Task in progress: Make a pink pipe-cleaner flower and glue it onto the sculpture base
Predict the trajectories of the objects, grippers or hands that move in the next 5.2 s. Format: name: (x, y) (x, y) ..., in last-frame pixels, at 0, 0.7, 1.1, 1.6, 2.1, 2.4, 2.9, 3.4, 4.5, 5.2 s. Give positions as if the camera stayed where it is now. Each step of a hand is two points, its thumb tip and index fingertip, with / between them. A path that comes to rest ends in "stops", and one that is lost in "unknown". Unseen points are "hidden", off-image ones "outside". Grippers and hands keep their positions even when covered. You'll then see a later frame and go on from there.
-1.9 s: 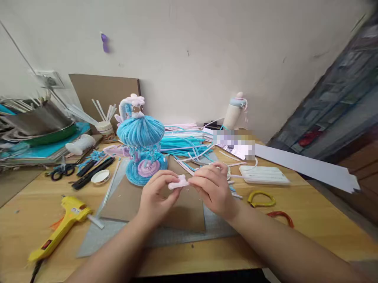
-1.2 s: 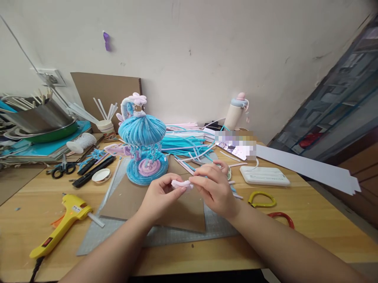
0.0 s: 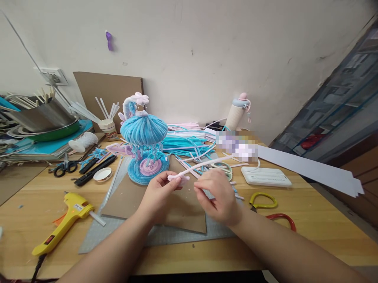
pink pipe-cleaner flower with long stem: (179, 178) (181, 181) (183, 185) (184, 185) (190, 175) (186, 175) (185, 178) (187, 177) (191, 182) (194, 189)
left hand: (181, 177)/(180, 178) (187, 184)/(180, 176) (180, 180)/(181, 180) (175, 178)/(177, 182) (171, 171)/(173, 172) (174, 174)/(164, 184) (170, 170)/(170, 180) (181, 177)/(177, 176) (180, 179)/(178, 174) (181, 186)/(186, 183)
right hand: (197, 188)/(194, 190) (183, 183)/(182, 184) (182, 184)/(183, 187) (184, 184)/(186, 187) (192, 176)/(192, 177) (191, 182)/(189, 178) (192, 184)/(188, 182) (192, 182)/(188, 178) (192, 178)/(191, 183) (194, 186)/(195, 193)

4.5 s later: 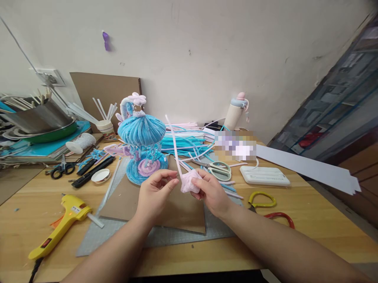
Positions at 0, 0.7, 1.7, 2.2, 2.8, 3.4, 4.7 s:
pink pipe-cleaner flower with long stem: (190, 182) (193, 189) (195, 192) (195, 192) (189, 184) stops
left hand: (178, 179)/(177, 174) (180, 186)/(184, 183) (184, 190)/(188, 187) (184, 191)/(186, 190) (183, 189)/(185, 178) (184, 187)/(186, 176) (183, 184)/(190, 179)
right hand: (191, 178)/(190, 183) (193, 186)/(194, 193) (195, 186)/(193, 190) (194, 188)/(192, 190) (193, 180)/(191, 185) (191, 181)/(189, 182) (192, 175)/(189, 182)

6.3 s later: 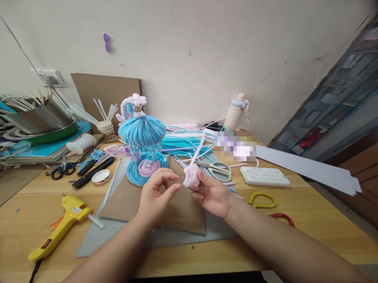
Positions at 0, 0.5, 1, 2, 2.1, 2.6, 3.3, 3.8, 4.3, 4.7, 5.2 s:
pink pipe-cleaner flower with long stem: (192, 176) (186, 181) (189, 182) (186, 182) (185, 182) (181, 181) (203, 156) (189, 171) (169, 177) (168, 177) (171, 181)
yellow hot glue gun: (66, 220) (66, 220) (66, 220) (66, 220) (66, 220) (67, 220) (172, 202) (181, 200) stops
left hand: (180, 184)/(179, 178) (178, 184)/(180, 182) (178, 177)/(178, 179) (116, 192)/(109, 185) (93, 211)/(88, 204) (89, 217)/(71, 208) (163, 215)/(168, 208) (186, 183)/(178, 170) (171, 181)/(169, 181) (170, 183)/(168, 183) (174, 187)/(172, 184)
right hand: (198, 170)/(191, 172) (189, 179)/(184, 178) (188, 184)/(190, 181) (186, 189)/(186, 184) (186, 190)/(184, 186) (185, 184)/(186, 178) (207, 158)/(208, 155) (194, 175)/(193, 171) (196, 190)/(192, 190) (196, 185)/(193, 187) (174, 220)/(170, 213)

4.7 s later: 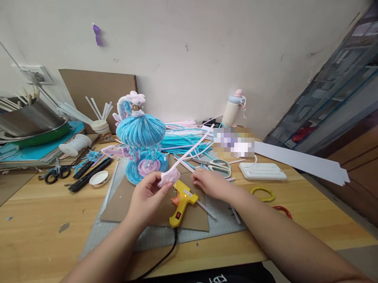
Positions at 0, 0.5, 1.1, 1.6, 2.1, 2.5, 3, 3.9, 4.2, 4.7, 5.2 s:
pink pipe-cleaner flower with long stem: (170, 177) (174, 181) (175, 195) (170, 176) (172, 177) (184, 192) (182, 191) (167, 180) stops
yellow hot glue gun: (182, 200) (182, 201) (196, 200) (232, 169) (219, 177) (232, 173) (234, 175) (209, 174) stops
left hand: (173, 183)/(170, 183) (177, 188)/(174, 184) (175, 200)/(174, 192) (166, 175)/(157, 163) (171, 177)/(165, 168) (183, 193)/(178, 184) (180, 191)/(178, 183) (162, 178)/(160, 170) (163, 179)/(162, 170) stops
right hand: (197, 183)/(194, 185) (178, 220)/(173, 212) (196, 208)/(200, 198) (225, 171)/(225, 168) (202, 193)/(190, 175) (209, 193)/(195, 173) (210, 188)/(203, 172) (194, 186)/(196, 185) (197, 186)/(196, 186) (197, 184)/(198, 191) (196, 185)/(197, 189)

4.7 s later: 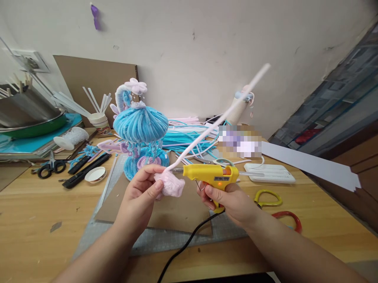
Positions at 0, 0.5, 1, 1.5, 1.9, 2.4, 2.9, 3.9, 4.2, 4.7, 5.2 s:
pink pipe-cleaner flower with long stem: (170, 183) (170, 184) (168, 183) (165, 182) (161, 181) (158, 178) (163, 183) (157, 181) (157, 181) (156, 179) (156, 177)
left hand: (164, 179)/(164, 171) (164, 180)/(164, 171) (162, 179)/(162, 171) (157, 178)/(158, 170) (155, 176)/(156, 168) (151, 173)/(152, 166) (155, 178)/(157, 170) (150, 175)/(151, 167) stops
right hand: (203, 186)/(202, 193) (202, 187)/(201, 191) (201, 189)/(203, 195) (201, 190)/(205, 198) (200, 192)/(207, 201) (200, 192)/(206, 200) (202, 193)/(203, 197) (200, 193)/(207, 200) stops

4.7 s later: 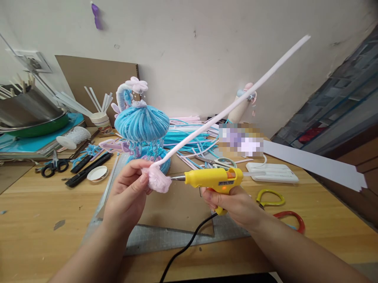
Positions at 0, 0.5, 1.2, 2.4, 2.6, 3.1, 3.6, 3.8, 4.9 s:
right hand: (202, 192)/(211, 201) (202, 192)/(210, 201) (202, 193)/(202, 195) (204, 192)/(206, 197) (204, 193)/(205, 198) (202, 195)/(204, 199) (202, 197)/(206, 202) stops

